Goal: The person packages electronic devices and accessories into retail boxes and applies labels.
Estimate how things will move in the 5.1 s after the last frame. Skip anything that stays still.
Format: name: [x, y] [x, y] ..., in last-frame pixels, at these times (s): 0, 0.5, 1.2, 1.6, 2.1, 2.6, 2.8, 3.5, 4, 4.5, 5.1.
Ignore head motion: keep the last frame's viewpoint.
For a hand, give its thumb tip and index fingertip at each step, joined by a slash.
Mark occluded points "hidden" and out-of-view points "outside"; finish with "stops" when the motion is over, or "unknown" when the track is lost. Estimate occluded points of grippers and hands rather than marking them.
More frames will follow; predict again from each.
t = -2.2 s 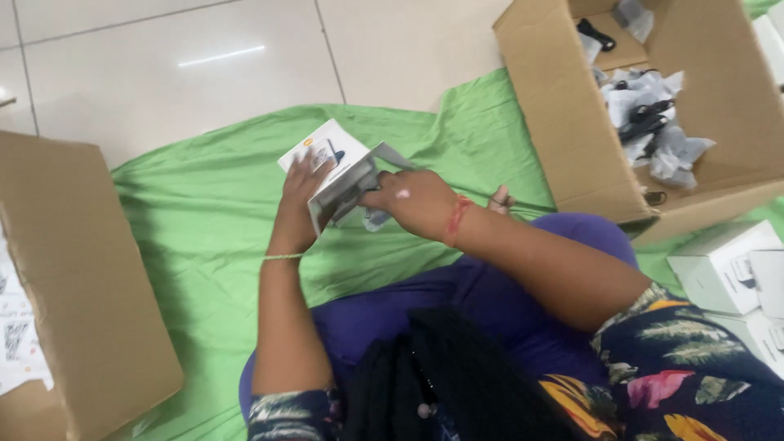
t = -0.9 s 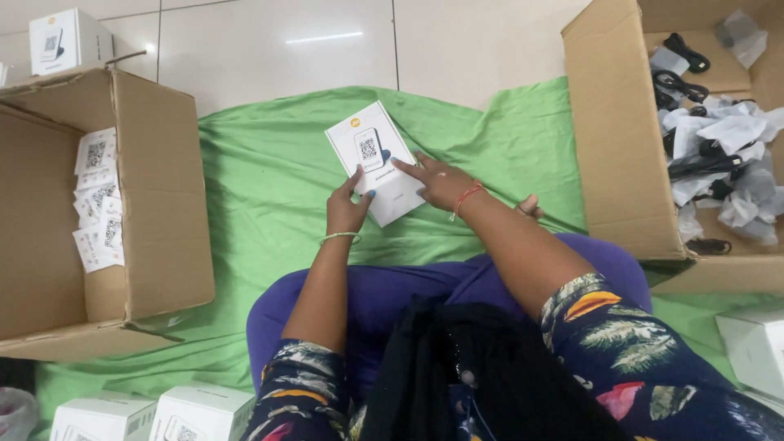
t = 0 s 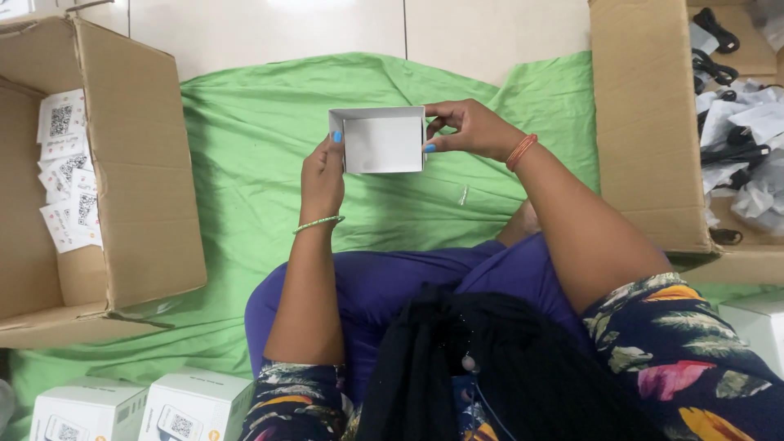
white retail box: [379, 140] [390, 135] [397, 132] [404, 138] [429, 129] outside outside [769, 352] stops
white retail box: [196, 409] [196, 409] [196, 409] [196, 409] [196, 409] [196, 409] [196, 409] [196, 409] [196, 409] [154, 431] [397, 169]
left hand: [336, 135]/[352, 136] [355, 143]/[350, 121] [355, 136]/[353, 124] [366, 147]/[355, 117] [400, 137]/[383, 120] outside [740, 342]/[731, 298] [683, 232]/[707, 182] [129, 336]/[79, 349] [155, 435]/outside [403, 204]/[404, 149]
right hand: [427, 149]/[409, 113] [426, 134]/[423, 94] [438, 146]/[428, 105] [452, 151]/[421, 101] [436, 147]/[450, 72] outside [756, 401]/outside [716, 275]/[774, 242] [212, 344]/[183, 329] [171, 413]/[163, 362] [425, 190]/[433, 177]

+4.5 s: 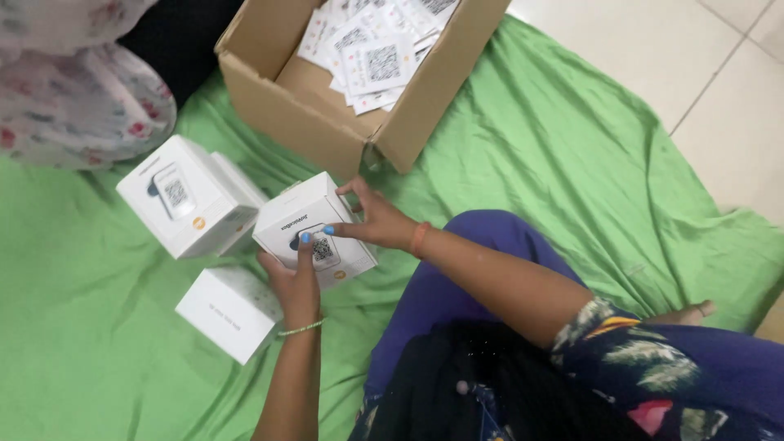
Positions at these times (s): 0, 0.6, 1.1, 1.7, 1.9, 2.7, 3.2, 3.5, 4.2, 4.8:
white retail box: [314, 233] [627, 190] [642, 190] [658, 175] [656, 173] [675, 173] [688, 171] [679, 178] [742, 209] [671, 186]
left hand: [307, 237]/[274, 235] [603, 221]/[655, 180] [593, 230]/[644, 197] [619, 175]/[608, 158] [632, 176]/[617, 173] [634, 190]/[667, 167] [652, 195]/[676, 167] [643, 190]/[667, 166] outside [634, 176]/[626, 137]
right hand: [333, 231]/[342, 191] [633, 224]/[632, 220] [655, 219]/[636, 228] [652, 222]/[650, 195] [623, 229]/[616, 214] [583, 178]/[597, 155] [566, 163]/[583, 144] [618, 186]/[625, 167] outside outside

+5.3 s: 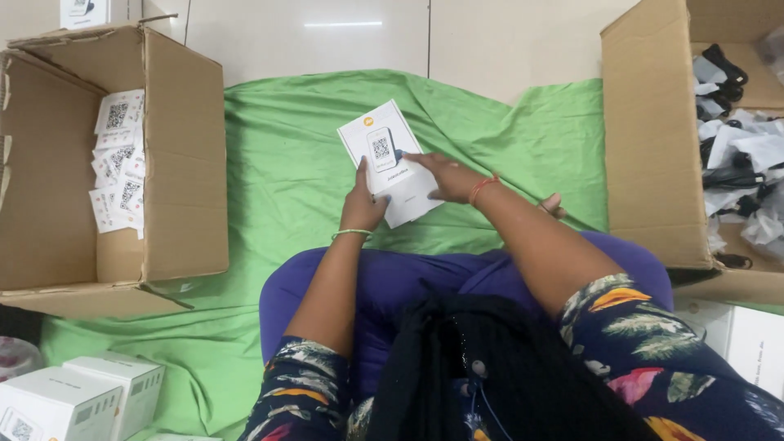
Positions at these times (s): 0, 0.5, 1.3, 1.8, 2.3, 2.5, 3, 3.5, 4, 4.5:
white retail box: [388, 162] [392, 157] [392, 150] [396, 152] [386, 159] [482, 113] outside hidden hidden hidden
white retail box: [55, 409] [55, 409] [55, 409] [55, 409] [55, 409] [55, 409] [55, 409] [55, 409] outside outside
left hand: [387, 202]/[356, 157] [359, 169]/[352, 149] [355, 162]/[357, 160] [358, 167]/[357, 159] [370, 166]/[356, 155] [453, 132]/[422, 94] outside [273, 205]/[231, 184] outside outside
right hand: [437, 201]/[403, 156] [427, 152]/[420, 129] [417, 131]/[416, 120] [427, 138]/[416, 110] [404, 188]/[395, 149] [484, 166]/[504, 90] outside [376, 262]/[349, 226] outside/[118, 433] [179, 430]/[193, 379]

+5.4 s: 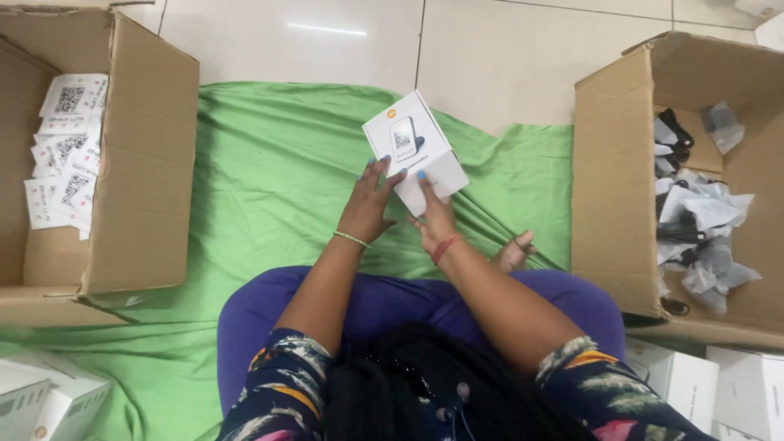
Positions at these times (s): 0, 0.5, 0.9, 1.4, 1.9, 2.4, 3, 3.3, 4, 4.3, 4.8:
white retail box: [414, 149] [416, 160] [412, 163] [408, 157] [410, 154] [408, 159] [415, 164] [439, 175] [384, 180] [389, 175] [402, 205]
black cable in translucent wrapper: hidden hidden hidden hidden hidden hidden [492, 217] [661, 239] hidden hidden hidden
left hand: [394, 224]/[404, 173] [390, 185]/[397, 161] [390, 178]/[388, 160] [388, 177]/[387, 158] [393, 175]/[391, 158] [389, 183]/[389, 164] [388, 224]/[414, 185] [590, 222]/[601, 191] [371, 200]/[332, 166] [384, 222]/[351, 183] [366, 190]/[365, 189]
right hand: [419, 179]/[418, 177] [440, 202]/[430, 187] [399, 216]/[394, 204] [401, 207]/[399, 184] [386, 179]/[390, 163] [385, 176]/[388, 160] [508, 231]/[480, 211] [652, 248]/[657, 225] [399, 187]/[412, 150] [416, 230]/[416, 172] [436, 220]/[432, 177]

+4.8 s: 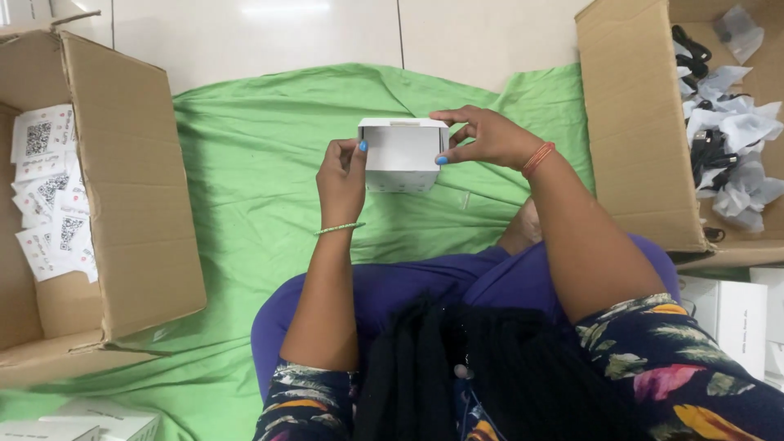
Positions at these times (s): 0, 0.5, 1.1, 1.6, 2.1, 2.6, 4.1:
white retail box: [402, 153] [402, 145] [393, 155] outside outside stops
white retail box: hidden hidden hidden hidden hidden outside [451, 149]
left hand: [361, 144]/[360, 145] [364, 145]/[352, 137] [330, 152]/[344, 151] [738, 246]/[775, 165] [719, 260]/[766, 221] [75, 313]/outside [453, 217]/[457, 166]
right hand: [440, 160]/[427, 117] [436, 145]/[437, 125] [409, 174]/[398, 131] outside outside [216, 334]/[163, 304] [450, 175]/[449, 180]

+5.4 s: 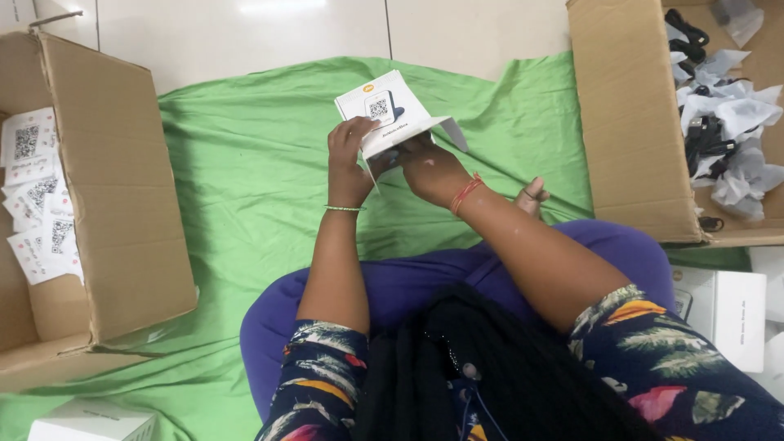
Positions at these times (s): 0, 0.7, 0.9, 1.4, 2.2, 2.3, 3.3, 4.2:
white retail box: [387, 123] [387, 113] [391, 115] [390, 134] [376, 133] [376, 138] [371, 143] [525, 104]
left hand: [392, 155]/[376, 123] [381, 145]/[381, 118] [380, 145]/[385, 119] [360, 183]/[375, 136] [370, 160]/[325, 120] [374, 170]/[339, 131] [329, 143]/[328, 144] [466, 136]/[429, 85]
right hand: [411, 170]/[396, 150] [384, 87]/[351, 83] [383, 82]/[352, 79] [458, 194]/[462, 170] [385, 142]/[386, 93] [399, 158]/[388, 116] [397, 136]/[415, 133] [530, 140]/[516, 85]

